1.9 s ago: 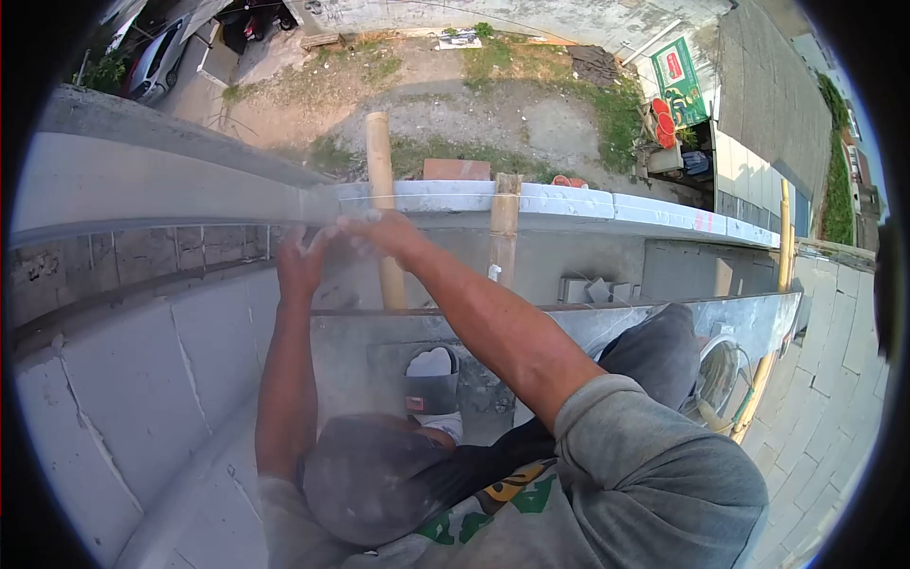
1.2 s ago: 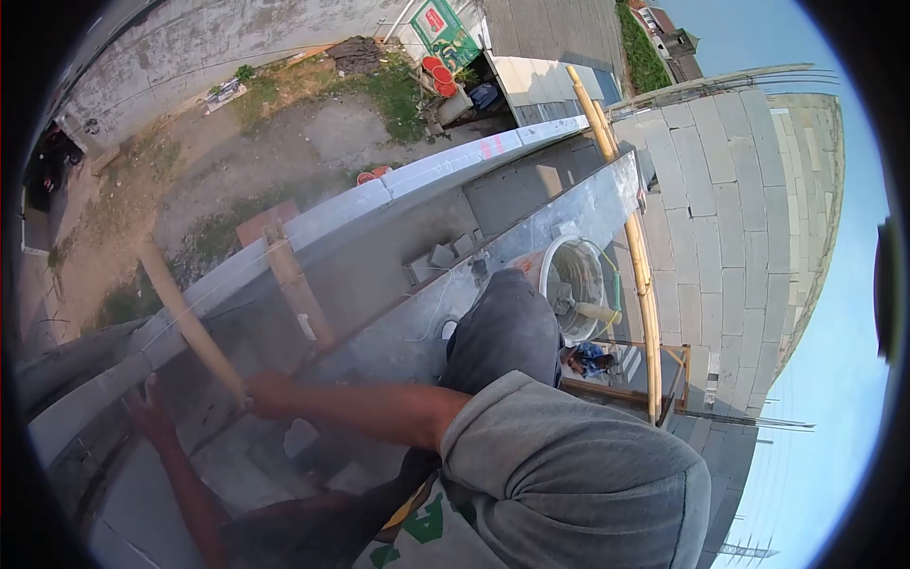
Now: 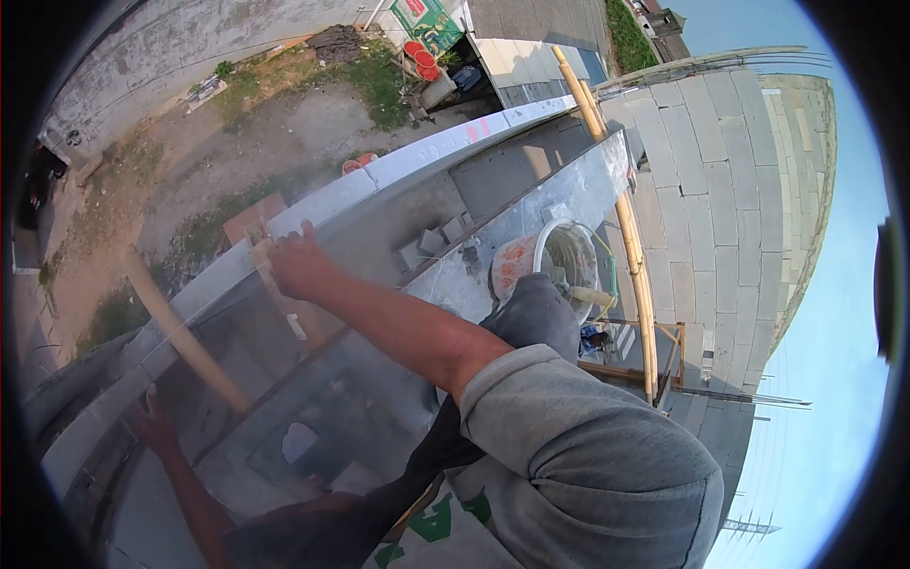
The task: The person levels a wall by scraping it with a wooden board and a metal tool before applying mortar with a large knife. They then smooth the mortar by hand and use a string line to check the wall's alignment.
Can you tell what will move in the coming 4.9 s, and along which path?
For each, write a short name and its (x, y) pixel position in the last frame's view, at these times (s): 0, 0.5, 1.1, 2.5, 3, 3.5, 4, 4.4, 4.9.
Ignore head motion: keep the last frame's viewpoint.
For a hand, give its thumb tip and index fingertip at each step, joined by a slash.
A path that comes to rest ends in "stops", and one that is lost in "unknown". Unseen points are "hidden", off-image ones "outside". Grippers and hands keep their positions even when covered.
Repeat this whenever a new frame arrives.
left hand: (150, 389)/(131, 389) (151, 389)/(134, 390) (149, 388)/(128, 389) (154, 383)/(139, 391) (154, 383)/(138, 387) (154, 385)/(128, 375) (173, 398)/(150, 396) (194, 400)/(178, 391) (206, 405)/(196, 387)
right hand: (284, 278)/(280, 260) (280, 258)/(270, 225) (283, 267)/(273, 231) (252, 301)/(233, 263) (243, 310)/(226, 273) (230, 312)/(213, 277) (239, 407)/(232, 396) (275, 374)/(278, 358) (326, 355)/(334, 338)

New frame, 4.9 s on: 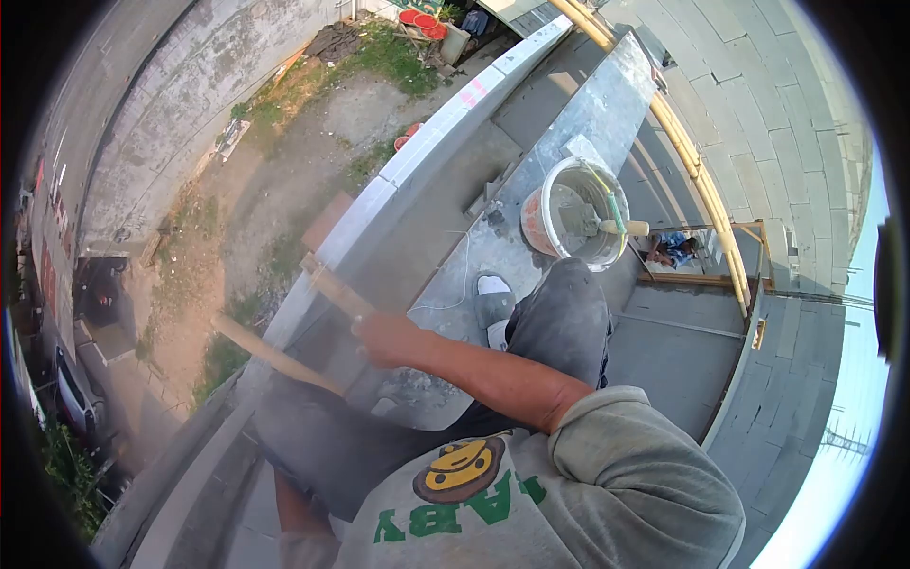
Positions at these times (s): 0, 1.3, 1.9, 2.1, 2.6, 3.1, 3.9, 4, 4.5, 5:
left hand: (303, 403)/(296, 393) (573, 238)/(518, 249) (634, 160)/(490, 198) (785, 185)/(645, 201) outside outside unknown
right hand: (362, 352)/(368, 337) (640, 476)/(629, 441) (699, 456)/(682, 448) (746, 425)/(724, 417) (742, 359)/(733, 346) (731, 512)/(720, 466) (602, 507)/(608, 456) outside/(592, 539) (638, 534)/(657, 464) (697, 551)/(694, 515)

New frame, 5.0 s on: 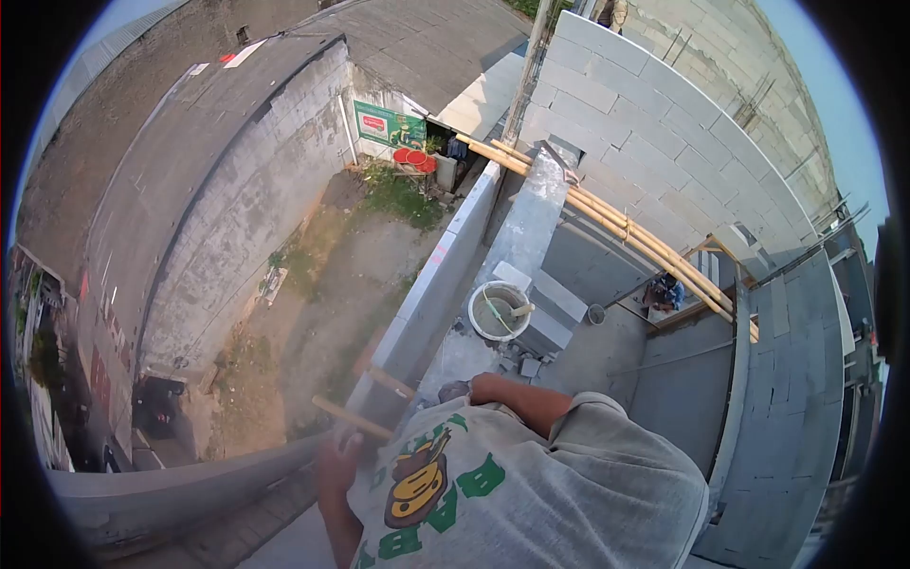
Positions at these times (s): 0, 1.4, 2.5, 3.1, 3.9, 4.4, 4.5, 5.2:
left hand: (355, 439)/(344, 431) (374, 396)/(369, 399) (376, 378)/(369, 379) (424, 366)/(416, 365) (478, 386)/(468, 385) (439, 398)/(431, 395) (441, 396)/(433, 393) (443, 380)/(435, 379)
right hand: (470, 399)/(478, 395) (521, 402)/(526, 404) (494, 459)/(494, 467) (493, 479)/(491, 486) (514, 501)/(512, 507) (525, 499)/(523, 505) (524, 500)/(521, 507) (511, 506)/(508, 511)

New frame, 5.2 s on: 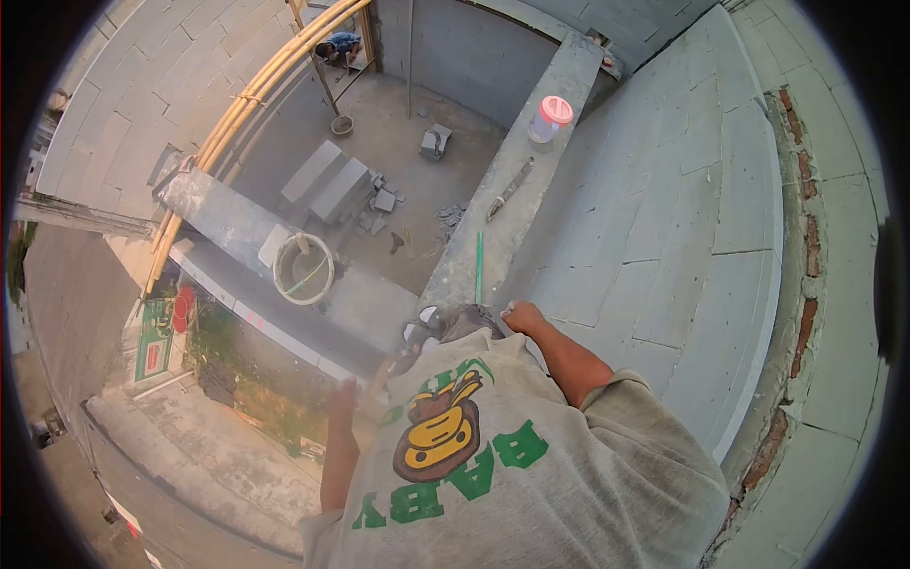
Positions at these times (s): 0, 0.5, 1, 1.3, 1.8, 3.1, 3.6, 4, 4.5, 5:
large knife with mortar-crusted handle: (509, 191) (509, 191) (509, 191) (509, 191) (509, 191) (510, 188) (498, 175) (401, 158) (358, 225) (341, 246)
left hand: (354, 379)/(355, 382) (350, 347)/(350, 348) (384, 342)/(383, 348) (414, 271)/(411, 279) (400, 255)/(397, 264) (404, 239)/(397, 242) (417, 218)/(411, 221) (402, 185)/(398, 188) (362, 223)/(367, 228) (357, 239)/(364, 249)
right hand: (503, 314)/(511, 314) (520, 323)/(528, 320) (528, 231)/(535, 235) (520, 200)/(526, 205) (532, 211)/(537, 218) (490, 205)/(500, 212) (491, 206)/(498, 206) (433, 185)/(434, 173) (402, 230)/(395, 219) (388, 249)/(386, 238)

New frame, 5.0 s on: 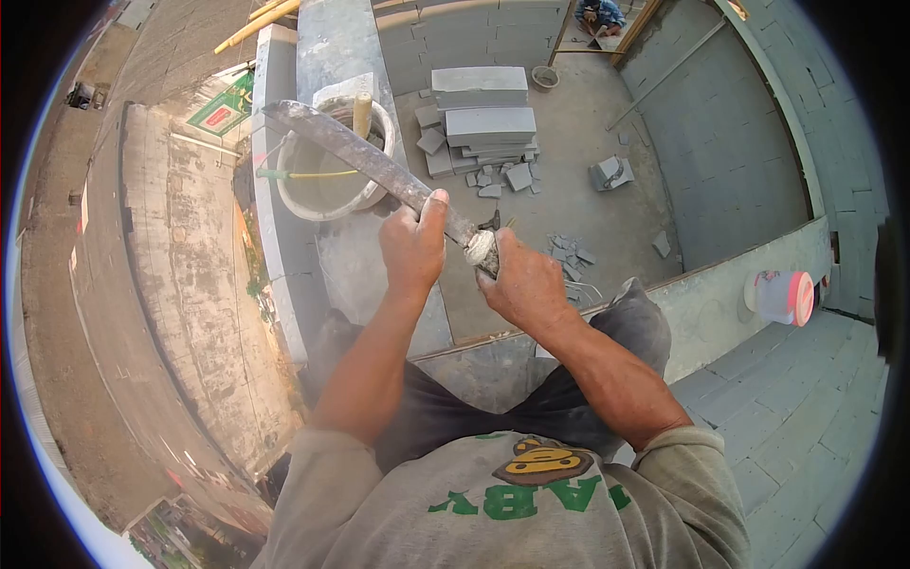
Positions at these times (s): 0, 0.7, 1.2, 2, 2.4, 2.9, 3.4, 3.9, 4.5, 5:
large knife with mortar-crusted handle: (390, 175) (339, 180) (368, 189) (338, 189) (335, 190) (333, 216) (357, 301) (340, 259) hidden hidden
left hand: (439, 194)/(434, 226) (410, 200)/(408, 218) (380, 188)/(407, 189) (360, 189)/(376, 204) (360, 189)/(374, 208) (357, 236)/(350, 264) (403, 307)/(390, 303) (375, 317)/(369, 303) (410, 245)/(402, 235) (481, 269)/(467, 252)
right hand: (481, 275)/(501, 251) (448, 245)/(465, 219) (427, 288)/(423, 290) (419, 229)/(411, 256) (416, 235)/(409, 255) (412, 252)/(439, 253) (402, 324)/(415, 303) (401, 328)/(407, 308) (408, 318)/(413, 291) (426, 356)/(427, 339)

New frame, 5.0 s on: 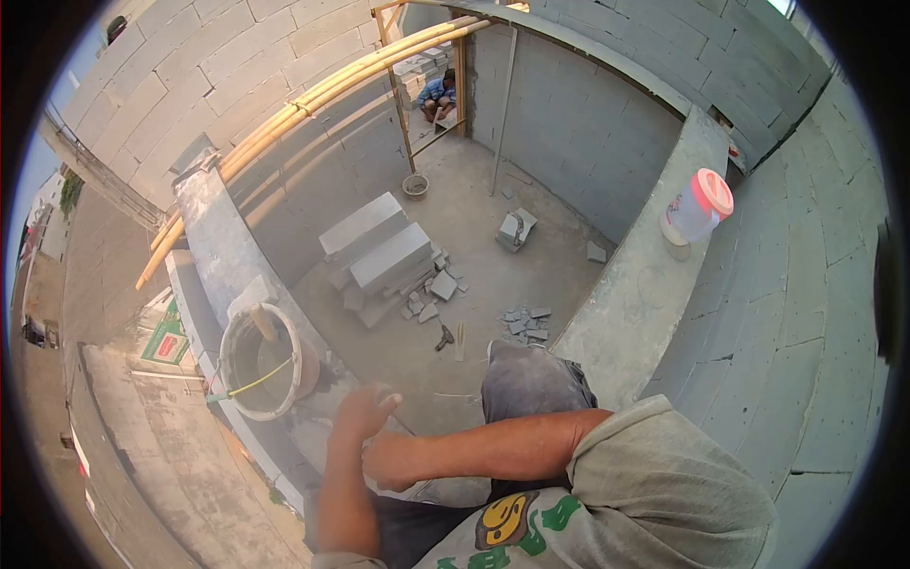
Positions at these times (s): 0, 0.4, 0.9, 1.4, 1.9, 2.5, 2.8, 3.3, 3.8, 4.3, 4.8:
left hand: (396, 399)/(383, 391) (418, 390)/(405, 383) (409, 393)/(396, 385) (409, 393)/(396, 386) (407, 395)/(394, 387) (364, 379)/(355, 372) (318, 350)/(333, 350) (272, 368)/(295, 365) (275, 456)/(267, 456) (309, 466)/(300, 464) (270, 514)/(264, 509)
right hand: (391, 485)/(386, 472) (403, 473)/(401, 463) (397, 476)/(393, 468) (396, 477)/(393, 470) (398, 478)/(394, 472) (367, 469)/(358, 459) (363, 452)/(357, 440) (363, 442)/(352, 423) (359, 442)/(351, 422) (356, 447)/(347, 426) (352, 446)/(344, 428)

